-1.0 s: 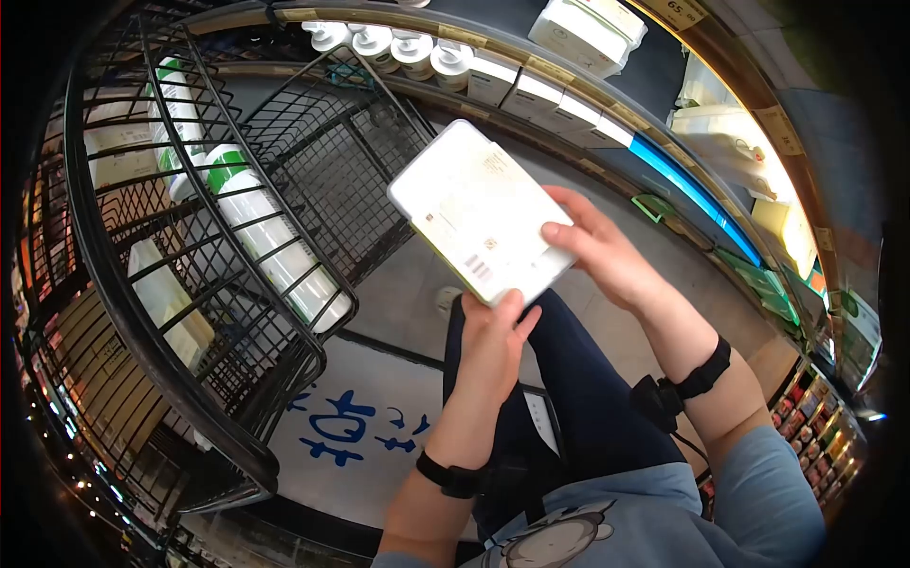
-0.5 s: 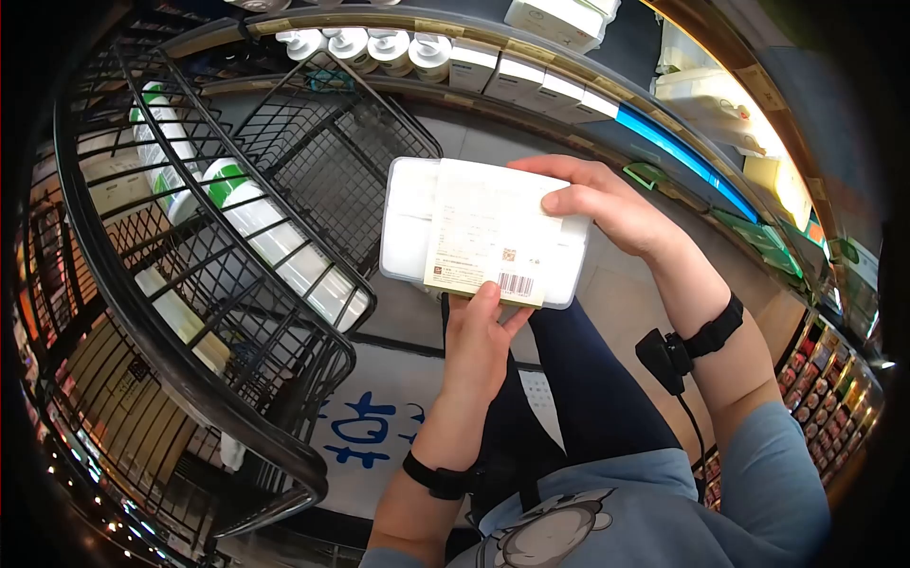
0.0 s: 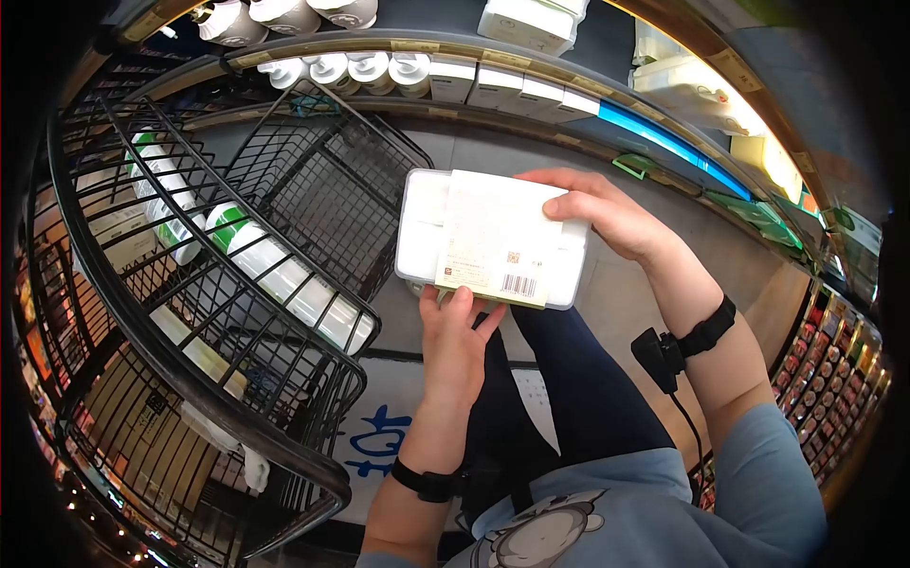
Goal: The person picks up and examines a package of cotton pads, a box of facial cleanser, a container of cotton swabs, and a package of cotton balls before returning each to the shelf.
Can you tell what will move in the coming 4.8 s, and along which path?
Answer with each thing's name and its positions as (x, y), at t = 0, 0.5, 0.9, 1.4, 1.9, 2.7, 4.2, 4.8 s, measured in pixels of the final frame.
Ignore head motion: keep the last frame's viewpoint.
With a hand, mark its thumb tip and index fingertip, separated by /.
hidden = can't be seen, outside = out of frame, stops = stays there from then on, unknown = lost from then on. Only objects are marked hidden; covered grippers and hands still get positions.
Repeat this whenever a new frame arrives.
large white box of cotton pads: (493, 239) (494, 237) (510, 244) (639, 285) (614, 452) (221, 348) (223, 351) (229, 348)
small clear box of cotton swabs: (208, 426) (208, 426) (208, 426) (208, 426) (208, 426) (208, 426) (195, 446) outside
left hand: (456, 286)/(452, 267) (462, 290)/(453, 268) (495, 304)/(458, 270) (508, 504)/(482, 397) outside outside/(189, 538) (194, 481)/(172, 440) unknown

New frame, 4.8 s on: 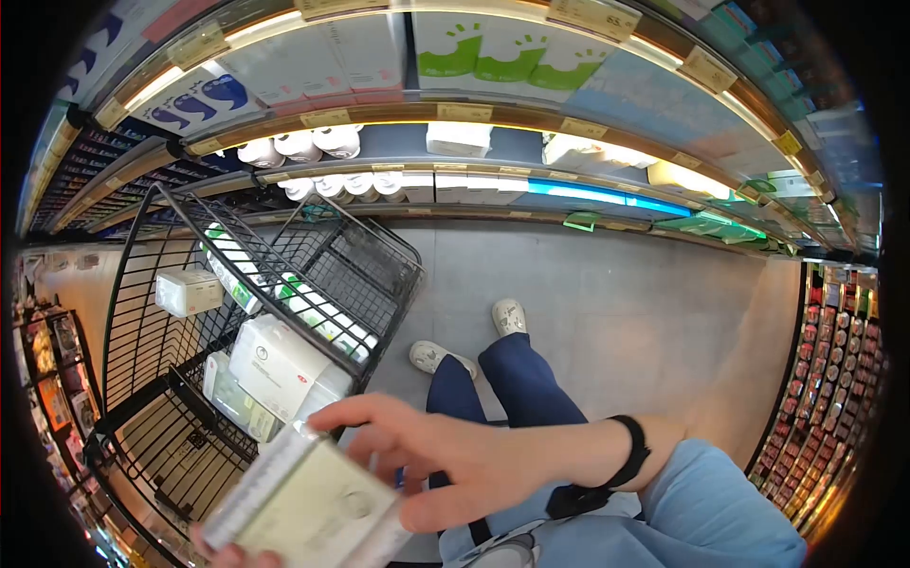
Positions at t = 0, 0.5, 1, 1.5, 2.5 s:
small clear box of cotton swabs: (306, 508) (539, 288) (556, 272) (555, 282) (540, 270)
left hand: outside (512, 334)/(479, 275) (543, 294)/(504, 253) (546, 285)/(529, 266) (549, 292)/(534, 279)
right hand: (387, 512)/(318, 423) (587, 285)/(567, 236) (594, 272)/(582, 218) (585, 247)/(571, 217) (563, 233)/(547, 235)

